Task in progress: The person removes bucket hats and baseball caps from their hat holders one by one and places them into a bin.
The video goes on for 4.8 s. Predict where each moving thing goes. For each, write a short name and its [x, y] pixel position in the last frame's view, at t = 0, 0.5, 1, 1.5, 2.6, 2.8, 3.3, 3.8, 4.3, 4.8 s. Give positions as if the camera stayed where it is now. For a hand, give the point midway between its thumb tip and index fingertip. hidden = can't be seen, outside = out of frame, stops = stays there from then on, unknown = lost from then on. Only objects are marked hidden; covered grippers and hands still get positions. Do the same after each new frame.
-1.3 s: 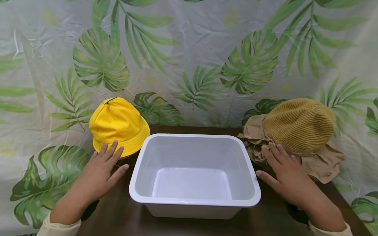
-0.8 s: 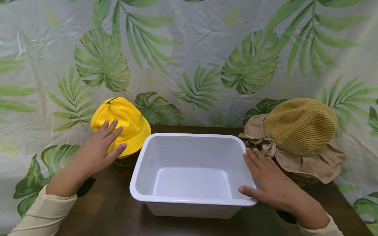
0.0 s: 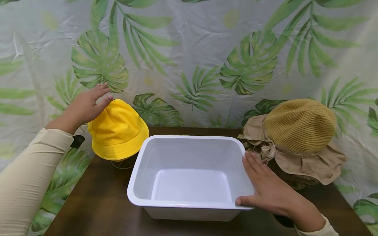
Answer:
yellow bucket hat with green sprout: [118, 130] [119, 129] [120, 129] [120, 130] [125, 118] [129, 117] [159, 129] [180, 156] [190, 175] [193, 182]
left hand: [117, 95] [118, 99] [119, 102] [120, 103] [129, 82] [135, 79] [165, 91] [194, 126] [206, 157] [211, 168]

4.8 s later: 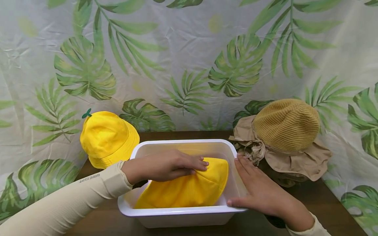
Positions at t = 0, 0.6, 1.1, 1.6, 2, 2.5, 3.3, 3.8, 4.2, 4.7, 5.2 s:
yellow bucket hat with green sprout: [109, 138] [109, 138] [109, 138] [109, 138] [109, 138] [109, 138] [109, 138] [109, 138] [108, 137] [108, 137] [112, 131]
left hand: [202, 171] [205, 174] [202, 164] [185, 139] [156, 116] [126, 106] [106, 109] [106, 110] [107, 110] [107, 108] [102, 104]

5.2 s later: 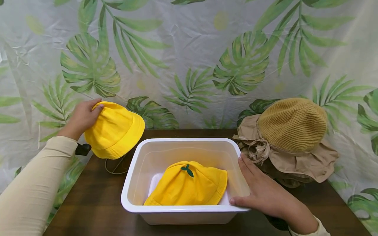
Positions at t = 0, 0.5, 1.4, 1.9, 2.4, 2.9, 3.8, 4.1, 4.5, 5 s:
yellow bucket hat with green sprout: [115, 130] [112, 131] [106, 129] [102, 128] [101, 125] [91, 121] [105, 119] [107, 114] [108, 102] [136, 116]
left hand: [107, 101] [102, 100] [85, 107] [80, 104] [76, 100] [69, 95] [115, 83] [110, 78] [97, 61] [139, 78]

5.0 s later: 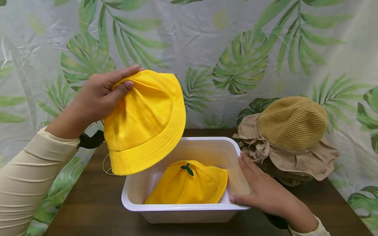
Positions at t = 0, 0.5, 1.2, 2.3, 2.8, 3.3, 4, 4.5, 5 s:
yellow bucket hat with green sprout: [145, 122] [172, 150] [180, 168] [181, 179] [188, 184] stops
left hand: [140, 79] [179, 113] [199, 135] [204, 156] [205, 173] [205, 173] [164, 161] [146, 178] [144, 180]

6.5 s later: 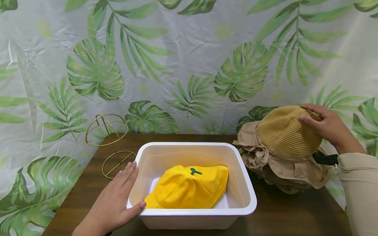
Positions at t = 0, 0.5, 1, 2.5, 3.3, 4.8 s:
tan knit hat with beige brim and bow: [287, 142] [286, 141] [288, 139] [289, 121] [257, 117] [195, 144]
right hand: [301, 111] [299, 114] [302, 110] [311, 83] [276, 77] [208, 108]

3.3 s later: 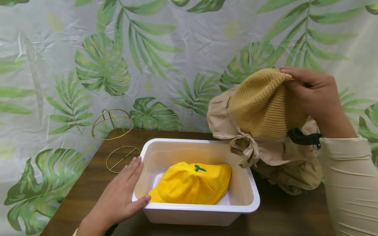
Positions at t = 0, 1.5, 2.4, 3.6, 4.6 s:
tan knit hat with beige brim and bow: [265, 116] [202, 141] [195, 163] [194, 166] [194, 169]
right hand: [285, 77] [216, 106] [192, 147] [192, 163] [190, 163]

